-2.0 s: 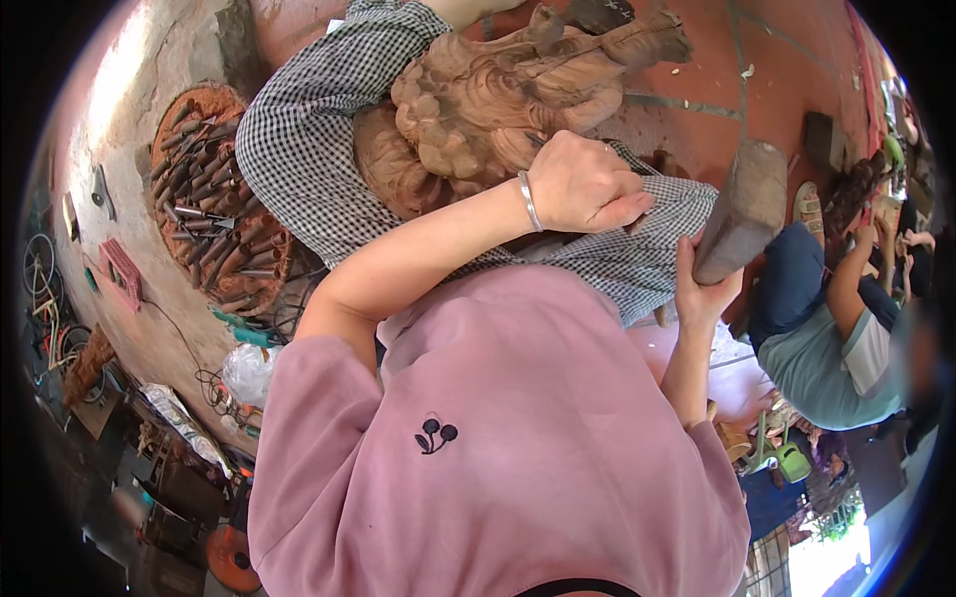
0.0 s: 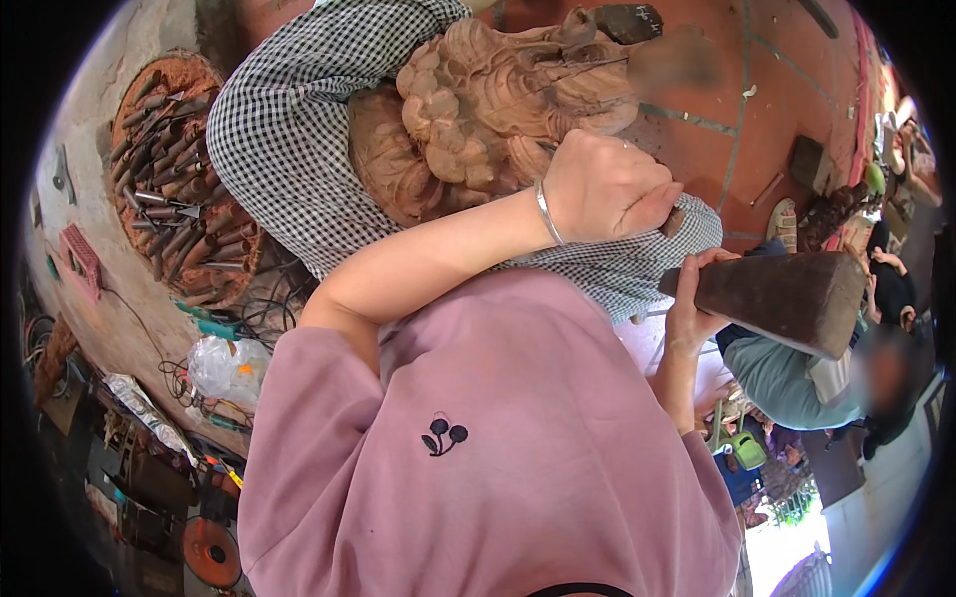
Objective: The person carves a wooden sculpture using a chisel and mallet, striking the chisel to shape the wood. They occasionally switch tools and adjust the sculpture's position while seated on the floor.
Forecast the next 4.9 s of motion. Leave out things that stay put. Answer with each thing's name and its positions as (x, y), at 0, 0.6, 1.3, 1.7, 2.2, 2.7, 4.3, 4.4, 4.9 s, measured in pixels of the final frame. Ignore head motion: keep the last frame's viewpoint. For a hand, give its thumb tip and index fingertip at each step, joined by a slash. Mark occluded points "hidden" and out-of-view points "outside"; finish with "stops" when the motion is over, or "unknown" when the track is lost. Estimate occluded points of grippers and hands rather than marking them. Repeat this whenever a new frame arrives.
wooden mallet: (777, 296) (700, 219) (741, 283) (745, 291) (732, 304) (733, 276) (671, 307) (720, 309) (759, 346)
dark-handled chisel: (627, 197) (623, 193) (609, 194) (602, 206) (589, 207) (569, 222) (561, 221) (586, 257) (564, 205)
left hand: (664, 205)/(639, 200) (658, 183)/(639, 186) (651, 192)/(625, 200) (647, 205)/(615, 208) (629, 199)/(601, 207) (606, 256)/(592, 243) (592, 238)/(577, 236) (604, 282)/(583, 264) (603, 209)/(594, 223)
right hand: (684, 254)/(701, 253) (668, 260)/(697, 235) (691, 259)/(707, 252) (681, 265)/(703, 254) (669, 272)/(707, 255) (671, 284)/(705, 268) (675, 283)/(706, 275) (683, 293)/(708, 277) (687, 274)/(709, 281)

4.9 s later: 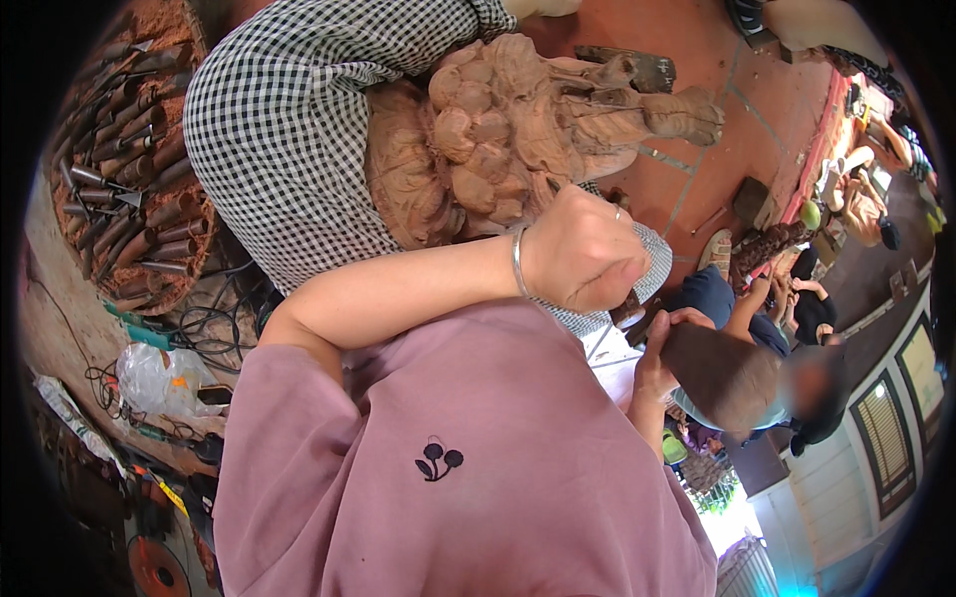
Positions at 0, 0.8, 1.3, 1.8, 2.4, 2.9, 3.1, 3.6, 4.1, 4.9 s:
wooden mallet: (717, 373) (701, 364) (698, 361) (688, 367) (663, 351) (667, 366) (649, 359) (716, 341) (673, 304) (633, 277)
dark-handled chisel: (593, 257) (607, 259) (604, 257) (601, 254) (588, 256) (585, 255) (589, 255) (605, 260) (623, 267) (516, 237)
left hand: (638, 272)/(612, 274) (653, 273)/(628, 271) (647, 274)/(621, 271) (646, 266)/(619, 269) (631, 274)/(602, 272) (626, 267)/(595, 268) (629, 282)/(600, 276) (648, 273)/(628, 272) (661, 292)/(636, 278) (584, 285)/(549, 228)
right hand: (658, 310)/(678, 318) (658, 307)/(683, 307) (660, 304)/(673, 311) (659, 307)/(678, 314) (657, 308)/(674, 315) (647, 312)/(672, 314) (646, 309)/(674, 312) (649, 307)/(671, 310) (626, 306)/(659, 300) (598, 292)/(607, 293)

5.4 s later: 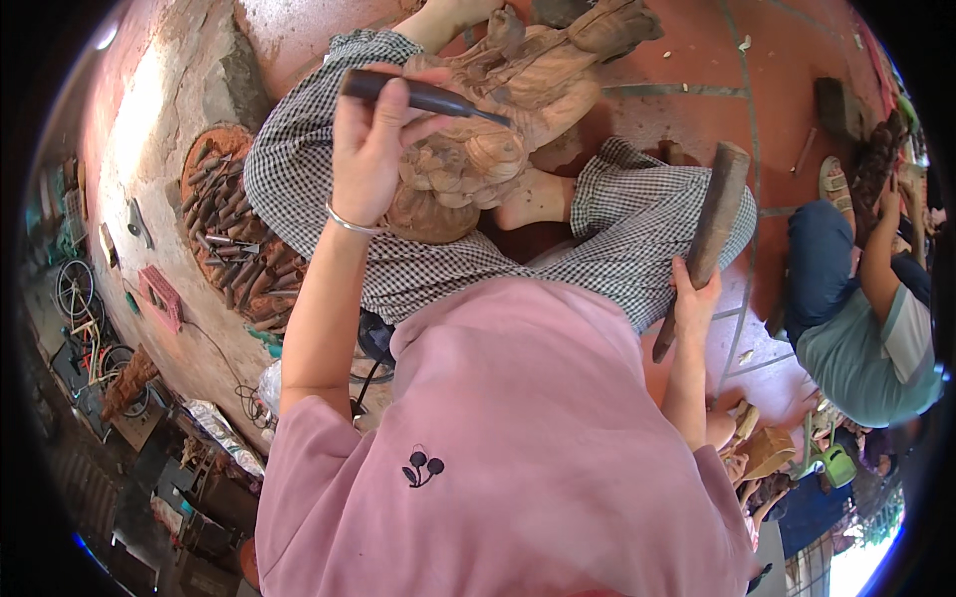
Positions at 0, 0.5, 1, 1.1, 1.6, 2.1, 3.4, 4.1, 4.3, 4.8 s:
wooden mallet: (711, 227) (713, 226) (714, 226) (713, 223) (712, 220) (712, 221) (692, 137) (713, 119) (714, 123) (692, 127)
dark-handled chisel: (418, 96) (404, 121) (409, 127) (408, 122) (409, 115) (450, 85) (521, 88) (533, 87) (533, 86) (607, 205)
carved wooden sculpture: (493, 107) (485, 113) (487, 114) (486, 114) (485, 115) (469, 119) stops
left hand: (406, 84)/(413, 79) (407, 116)/(394, 101) (413, 129)/(405, 108) (411, 126)/(402, 105) (404, 114)/(402, 95) (440, 62)/(433, 46) (525, 107)/(528, 77) (526, 112)/(533, 85) (528, 113)/(531, 89) (637, 216)/(643, 185)
right hand: (676, 257)/(688, 256) (678, 256)/(689, 258) (678, 257)/(690, 257) (677, 256)/(690, 256) (677, 255)/(690, 255) (677, 255)/(690, 255) (666, 170)/(686, 154) (693, 142)/(715, 104) (699, 151)/(718, 111) (688, 195)/(714, 162)

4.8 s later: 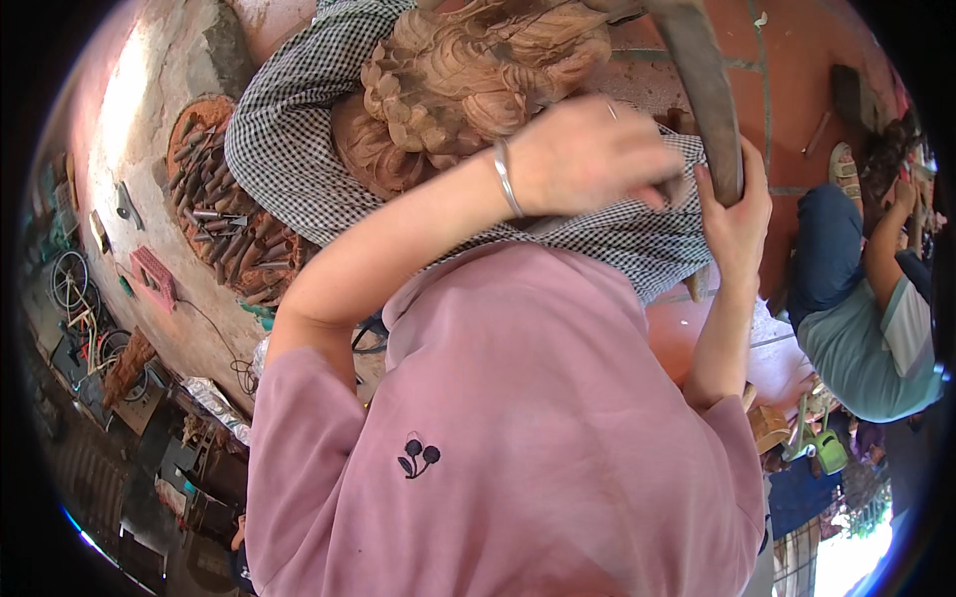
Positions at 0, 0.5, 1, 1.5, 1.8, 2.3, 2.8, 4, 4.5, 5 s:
wooden mallet: (710, 97) (794, 164) (712, 221) (729, 159) (780, 156) (812, 253) (816, 256) (692, 262) (729, 307) (705, 300)
dark-handled chisel: (620, 172) (576, 140) (589, 131) (588, 127) (603, 173) (578, 148) (563, 162) (580, 166) (566, 139) (567, 144)
left hand: (652, 185)/(660, 153) (646, 153)/(608, 153) (625, 99)/(600, 129) (624, 110)/(599, 119) (653, 178)/(627, 172) (628, 158)/(600, 152) (625, 224)/(596, 189) (625, 210)/(597, 193) (616, 126)/(602, 147) (621, 140)/(602, 154)
right hand: (703, 167)/(731, 135) (718, 191)/(750, 179) (695, 186)/(715, 154) (688, 182)/(713, 149) (706, 179)/(724, 173) (709, 198)/(724, 192) (715, 184)/(735, 183) (690, 179)/(717, 176) (692, 176)/(725, 175) (674, 173)/(713, 167)

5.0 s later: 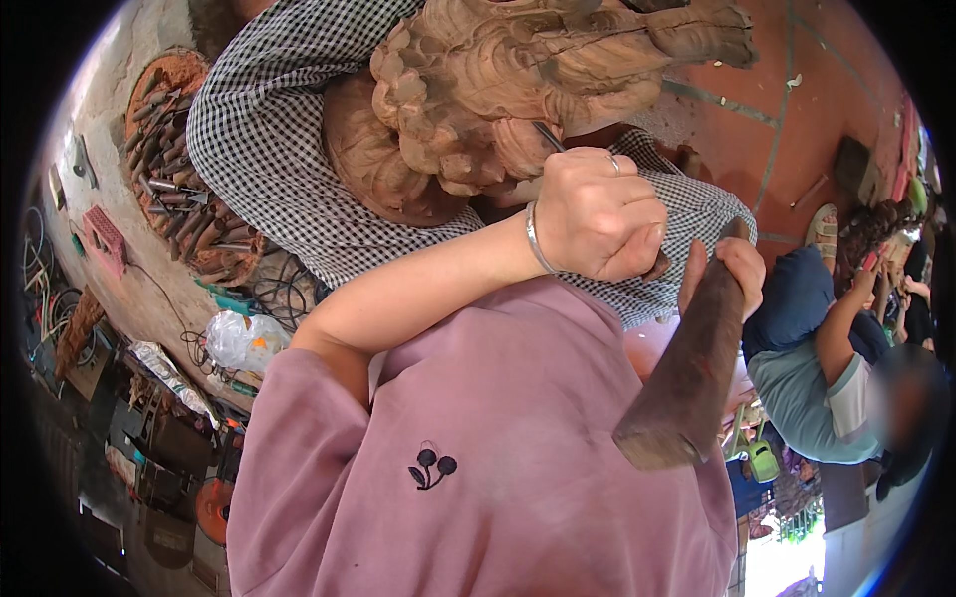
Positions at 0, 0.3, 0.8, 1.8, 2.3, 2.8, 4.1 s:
wooden mallet: (687, 366) (689, 344) (694, 372) (785, 196) (766, 184) (758, 179) (747, 154)
dark-handled chisel: (603, 206) (610, 233) (579, 219) (557, 62) (539, 86) (539, 96) (533, 89)
left hand: (663, 225)/(635, 224) (635, 293)/(618, 272) (618, 248)/(599, 241) outside (550, 85)/(561, 24) (558, 86)/(611, 20) (552, 86)/(586, 30)
right hand: (685, 236)/(727, 248) (681, 236)/(720, 246) (685, 247)/(726, 258) (717, 227)/(736, 222) (709, 220)/(725, 211) (707, 215)/(727, 202) (716, 191)/(750, 152)

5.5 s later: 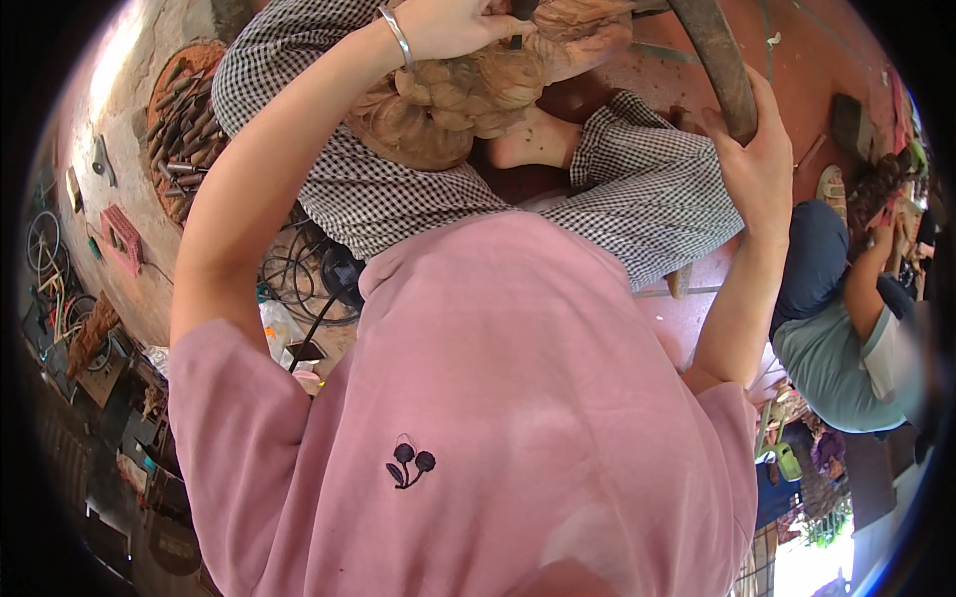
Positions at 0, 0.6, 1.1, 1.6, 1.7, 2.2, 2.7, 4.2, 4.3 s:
wooden mallet: (720, 67) (737, 70) (723, 46) (705, 52) (709, 56) (717, 61) (735, 45) (718, 30) (730, 26)
dark-handled chisel: (521, 15) (547, 17) (581, 2) (578, 8) outside outside outside (576, 2) (577, 3)
left hand: (527, 31)/outside (536, 32)/outside (537, 37)/(560, 6) (540, 40)/(562, 0) (540, 37)/outside (543, 37)/(552, 1) (538, 32)/(551, 5) (536, 42)/(554, 7) (540, 46)/(549, 7)
right hand: (711, 111)/(736, 62) (714, 106)/(742, 67) (731, 116)/(759, 68) (694, 134)/(725, 96) (694, 136)/(726, 100) (695, 141)/(726, 105) (708, 121)/(737, 87) (728, 122)/(766, 73) (723, 129)/(762, 76)

